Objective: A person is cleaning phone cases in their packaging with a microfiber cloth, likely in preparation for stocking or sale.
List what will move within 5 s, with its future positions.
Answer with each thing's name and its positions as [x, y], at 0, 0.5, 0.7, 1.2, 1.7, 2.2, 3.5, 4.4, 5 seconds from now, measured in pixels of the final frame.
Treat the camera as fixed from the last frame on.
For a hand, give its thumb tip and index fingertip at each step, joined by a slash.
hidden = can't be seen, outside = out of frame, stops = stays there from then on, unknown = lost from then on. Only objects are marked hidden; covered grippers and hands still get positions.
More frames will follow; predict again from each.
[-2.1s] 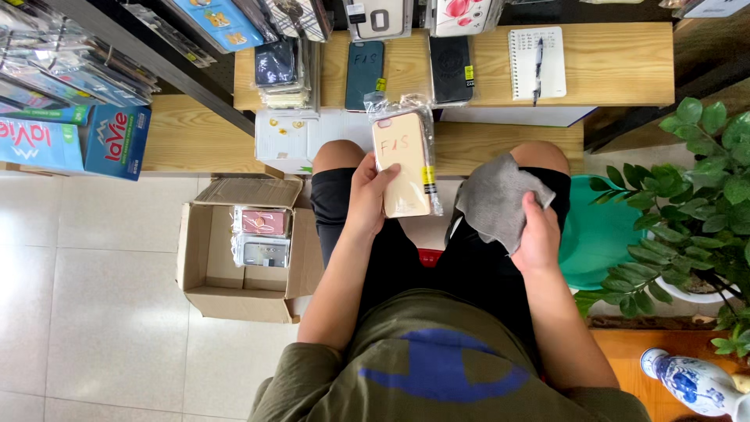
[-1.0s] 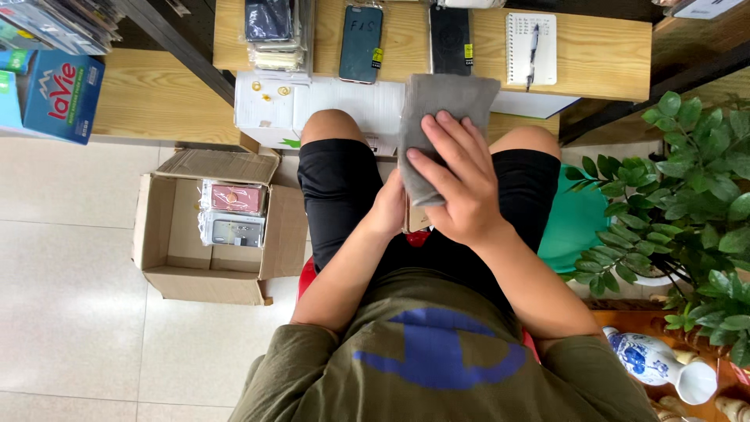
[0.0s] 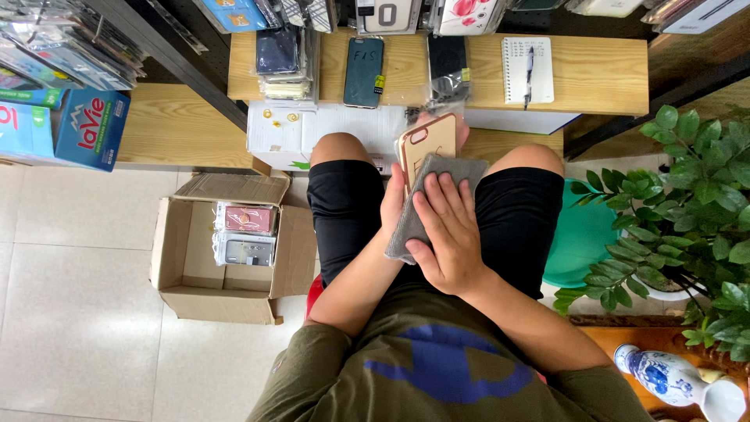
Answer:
gold phone case in clear plastic packaging: [431, 168] [428, 175] [431, 171] [437, 182] [425, 167] [449, 186] [417, 167] [413, 164] [431, 175]
gray microfiber cloth: [434, 202] [431, 175] [427, 204] [441, 177] [427, 216] [448, 159] [442, 209] [438, 201] [453, 158]
left hand: [397, 160]/[440, 138] [422, 189]/[419, 141] [387, 160]/[441, 132] [407, 175]/[442, 160] [383, 149]/[448, 138] [421, 178]/[456, 165] [397, 163]/[405, 130] [397, 157]/[399, 125] [425, 165]/[422, 125]
right hand: [407, 239]/[417, 190] [407, 212]/[416, 161] [410, 236]/[421, 190] [408, 216]/[404, 171] [404, 252]/[398, 221] [418, 196]/[414, 149] [445, 210]/[462, 175] [443, 202]/[455, 166] [460, 156]/[472, 117]

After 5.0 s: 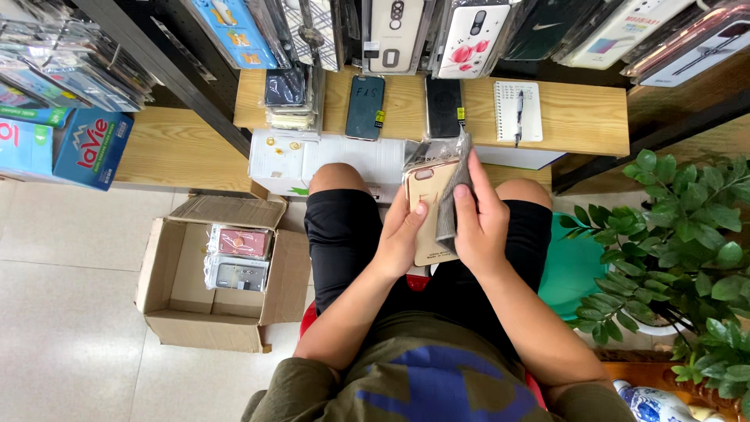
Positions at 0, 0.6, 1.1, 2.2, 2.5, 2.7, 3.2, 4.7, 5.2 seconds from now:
gold phone case in clear plastic packaging: [434, 209] [395, 190] [400, 177] [394, 183] [396, 182] [413, 193] [393, 178] [398, 193] [410, 210]
gray microfiber cloth: [455, 193] [440, 225] [476, 203] [446, 222] [456, 220] [483, 196] [458, 227] [396, 242] [402, 225]
left hand: [428, 199]/[425, 161] [373, 180]/[370, 158] [394, 182]/[372, 172] [413, 190]/[404, 175] [412, 189]/[404, 174] [425, 198]/[413, 182] [400, 185]/[391, 170] [392, 181]/[386, 152] [404, 190]/[398, 163]
right hand: [461, 191]/[472, 157] [417, 246]/[446, 204] [494, 203]/[501, 170] [454, 221]/[463, 190] [468, 209]/[473, 183] [490, 190]/[496, 162] [475, 219]/[476, 202] [402, 262]/[390, 240] [413, 232]/[394, 221]

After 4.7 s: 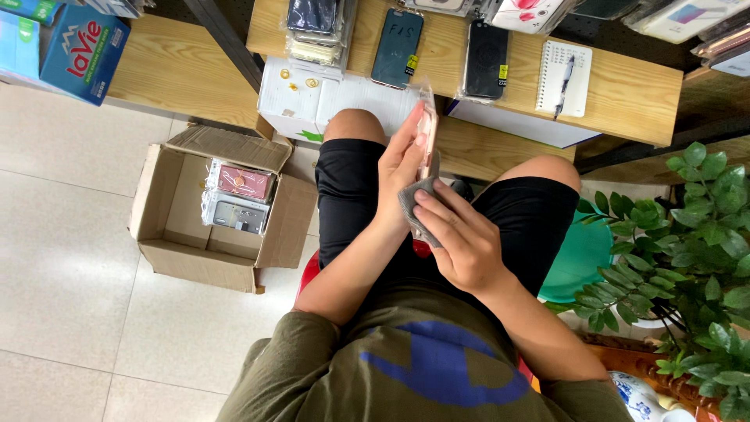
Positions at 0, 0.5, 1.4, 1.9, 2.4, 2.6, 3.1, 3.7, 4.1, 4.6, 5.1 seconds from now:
gold phone case in clear plastic packaging: [427, 152] [436, 173] [451, 171] [445, 166] [455, 198] [463, 196] [450, 207] [457, 212] [463, 199] [447, 210] [454, 194]
gray microfiber cloth: [422, 206] [433, 189] [470, 179] [467, 150] [494, 154] [514, 157] [488, 155] [506, 154] [537, 165] [488, 155] [500, 170]
left hand: [423, 138]/[421, 104] [434, 151]/[431, 119] [436, 170]/[461, 125] [410, 172]/[444, 150] [448, 188]/[472, 151] [454, 200]/[470, 140] [448, 213]/[472, 173] [454, 221]/[493, 182] [450, 210]/[481, 136] [449, 217]/[481, 182] [454, 202]/[481, 135]
right hand: [425, 229]/[415, 204] [443, 199]/[425, 184] [465, 206]/[467, 167] [433, 199]/[438, 164] [468, 190]/[474, 156] [510, 176]/[510, 143] [448, 200]/[440, 168] [471, 198]/[459, 165] [558, 166]/[550, 132] [456, 198]/[446, 166] [493, 201]/[497, 166]

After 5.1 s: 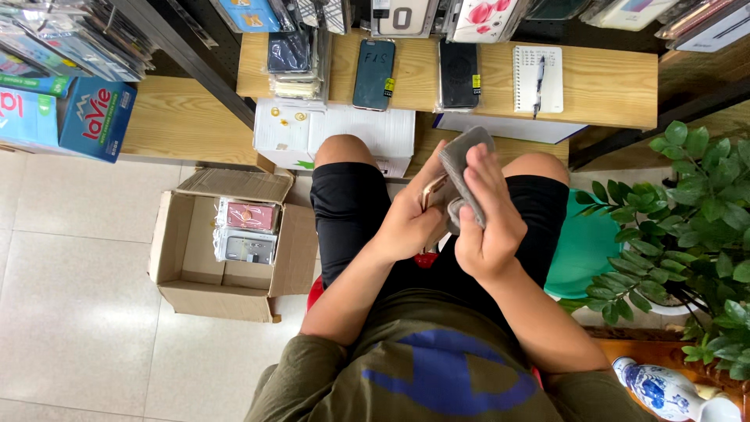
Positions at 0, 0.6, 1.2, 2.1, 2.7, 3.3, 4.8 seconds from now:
gold phone case in clear plastic packaging: [436, 202] [431, 210] [427, 198] [420, 183] [420, 180] [430, 197] [422, 203]
gray microfiber cloth: [468, 173] [437, 165] [455, 161] [465, 192] [426, 216] [463, 173] [497, 164]
left hand: [438, 209]/[451, 143] [433, 203]/[439, 152] [445, 220]/[458, 216] [395, 164]/[419, 149] [375, 165]/[421, 142] [396, 164]/[443, 154] [405, 197]/[416, 134]
right hand: [465, 203]/[465, 170] [445, 201]/[444, 173] [424, 213]/[409, 188] [494, 156]/[475, 154] [399, 267]/[382, 232] [476, 155]/[470, 121] [533, 153]/[523, 128]

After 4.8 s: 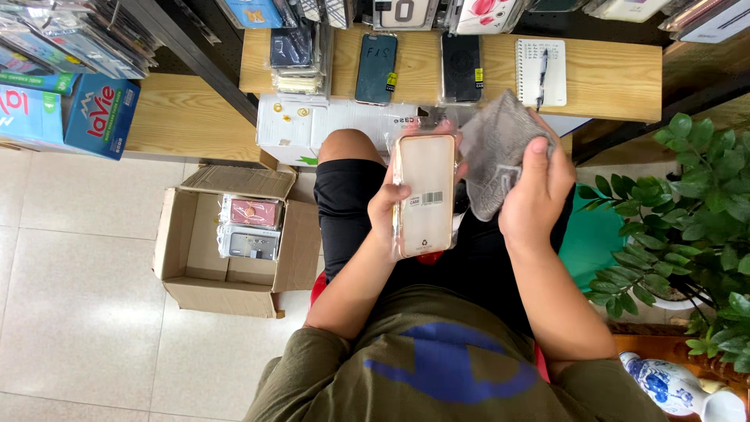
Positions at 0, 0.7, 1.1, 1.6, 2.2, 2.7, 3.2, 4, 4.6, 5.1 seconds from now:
gold phone case in clear plastic packaging: [424, 192] [435, 219] [438, 218] [425, 220] [446, 212] [411, 178] [439, 178] [408, 169] [450, 152] [432, 119]
gray microfiber cloth: [499, 152] [461, 147] [468, 142] [454, 157] [482, 164] [493, 184] [464, 191] [450, 232] [461, 234] [496, 196]
left hand: [407, 187]/[418, 123] [443, 206]/[453, 166] [433, 217]/[455, 172] [432, 210]/[452, 156] [444, 219]/[462, 149] [385, 140]/[386, 120] [437, 173]/[437, 140] [353, 133]/[373, 101] [422, 197]/[430, 127] [429, 170]/[426, 125]
right hand: [535, 141]/[525, 116] [451, 180]/[443, 148] [454, 172]/[437, 143] [453, 199]/[442, 157] [491, 143]/[475, 115] [528, 158]/[506, 136] [478, 159]/[469, 136] [480, 204]/[466, 183] [487, 191]/[489, 171] [526, 184]/[529, 163]

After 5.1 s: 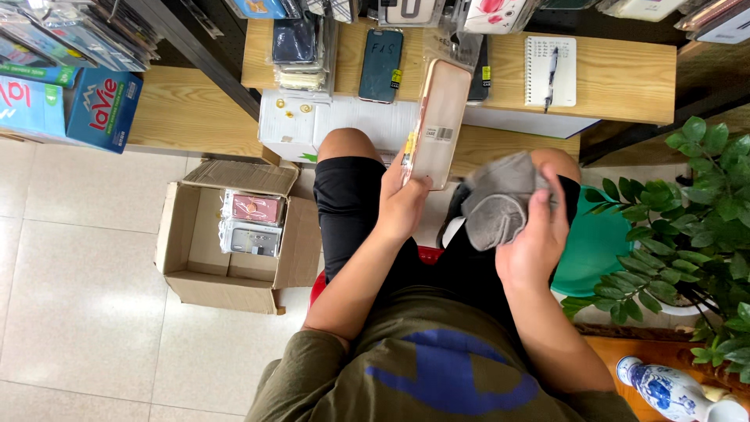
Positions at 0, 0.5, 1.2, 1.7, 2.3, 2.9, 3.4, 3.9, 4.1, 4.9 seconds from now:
gold phone case in clear plastic packaging: [437, 123] [475, 146] [471, 147] [459, 148] [459, 181] [450, 139] [445, 172] [443, 142] [466, 162] [417, 171]
gray microfiber cloth: [502, 202] [487, 153] [450, 188] [520, 137] [501, 129] [437, 202] [492, 105] [478, 176] [478, 220] [508, 183]
left hand: [433, 175]/[431, 129] [446, 221]/[463, 170] [450, 189]/[453, 160] [453, 184]/[454, 148] [460, 210]/[463, 158] [386, 172]/[420, 145] [433, 202]/[440, 142] [427, 214]/[416, 137] [477, 275]/[483, 178] [409, 159]/[409, 129]
right hand: [532, 191]/[536, 169] [444, 207]/[453, 145] [433, 229]/[426, 196] [526, 142]/[523, 117] [505, 145]/[502, 112] [425, 234]/[419, 198] [484, 137]/[482, 94] [521, 160]/[507, 141] [505, 173]/[479, 164] [525, 170]/[520, 171]

